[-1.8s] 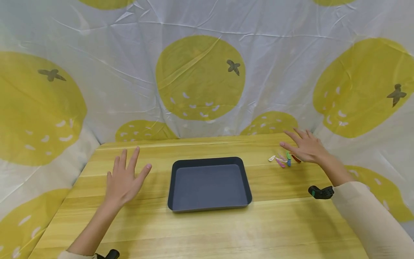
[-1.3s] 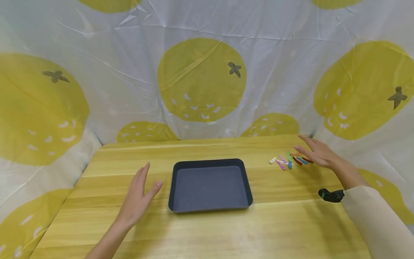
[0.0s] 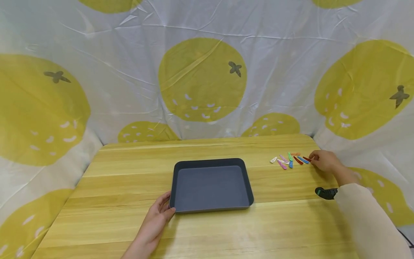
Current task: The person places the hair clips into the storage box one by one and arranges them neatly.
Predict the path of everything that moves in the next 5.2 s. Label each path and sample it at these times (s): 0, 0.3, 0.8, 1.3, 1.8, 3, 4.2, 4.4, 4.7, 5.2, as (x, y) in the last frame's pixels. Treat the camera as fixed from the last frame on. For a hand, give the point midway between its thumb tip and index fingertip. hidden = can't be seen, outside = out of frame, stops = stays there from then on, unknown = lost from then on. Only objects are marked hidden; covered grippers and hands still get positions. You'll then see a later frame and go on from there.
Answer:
red hair clip: (307, 159) (308, 159) (307, 154) (292, 150) (270, 151) (230, 161) (208, 170) (206, 171) (201, 173) (193, 180)
right hand: (308, 160) (309, 162) (304, 156) (288, 151) (267, 150) (225, 159) (202, 166) (200, 167) (196, 169) (187, 175)

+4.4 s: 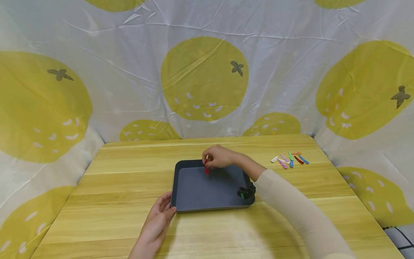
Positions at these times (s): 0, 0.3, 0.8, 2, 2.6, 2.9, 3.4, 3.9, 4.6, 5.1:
red hair clip: (207, 170) (202, 172) (195, 178) (181, 184) stops
right hand: (201, 166) (197, 168) (188, 174) (175, 181) (174, 180) (175, 180) (178, 176) (187, 169) (204, 162) (216, 159)

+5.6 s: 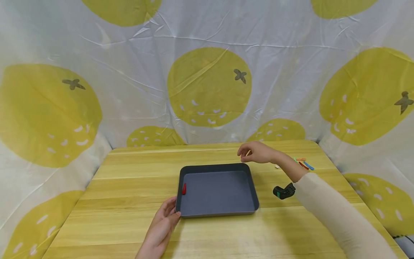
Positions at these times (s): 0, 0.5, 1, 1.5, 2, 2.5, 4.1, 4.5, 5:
blue hair clip: (309, 166) (309, 166) (309, 166) (309, 166) (309, 166) (307, 164) (300, 157) (287, 157) (270, 157)
right hand: (236, 159) (255, 153) (274, 148) (291, 150) (301, 155) (305, 167) (297, 157) (283, 157) (266, 157)

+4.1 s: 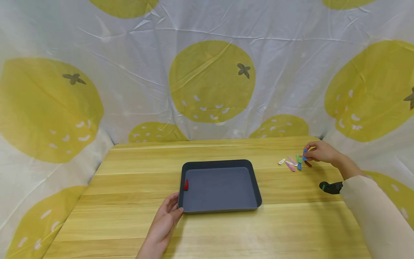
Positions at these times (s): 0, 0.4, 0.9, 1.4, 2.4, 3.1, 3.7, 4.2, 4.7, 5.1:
blue hair clip: (305, 154) (291, 155) (274, 155) (266, 155) (241, 160) (225, 168) (209, 176) (197, 182) (192, 185) (191, 185)
right hand: (300, 154) (287, 155) (270, 154) (262, 155) (237, 159) (219, 166) (204, 173) (192, 179) (187, 182) (186, 183)

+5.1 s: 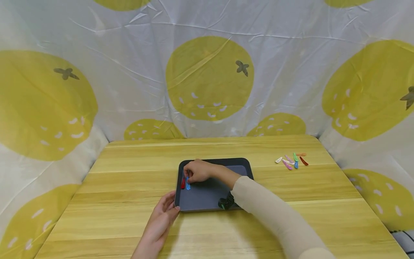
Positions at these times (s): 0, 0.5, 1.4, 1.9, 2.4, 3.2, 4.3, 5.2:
right hand: (183, 181) (182, 181) (184, 179) (191, 174) (200, 168) (224, 159) (265, 146) (294, 153)

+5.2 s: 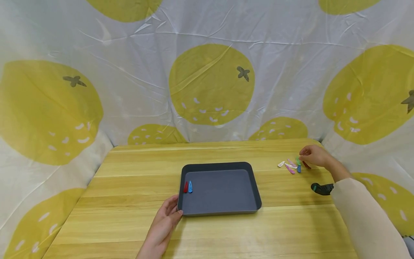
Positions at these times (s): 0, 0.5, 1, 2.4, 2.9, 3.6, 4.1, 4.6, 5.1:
red hair clip: (307, 165) (305, 164) (305, 162) (283, 154) (271, 154) (256, 157) (245, 161) (235, 166) (220, 173)
right hand: (296, 157) (303, 164) (303, 166) (279, 158) (266, 155) (252, 157) (241, 160) (229, 164) (214, 170)

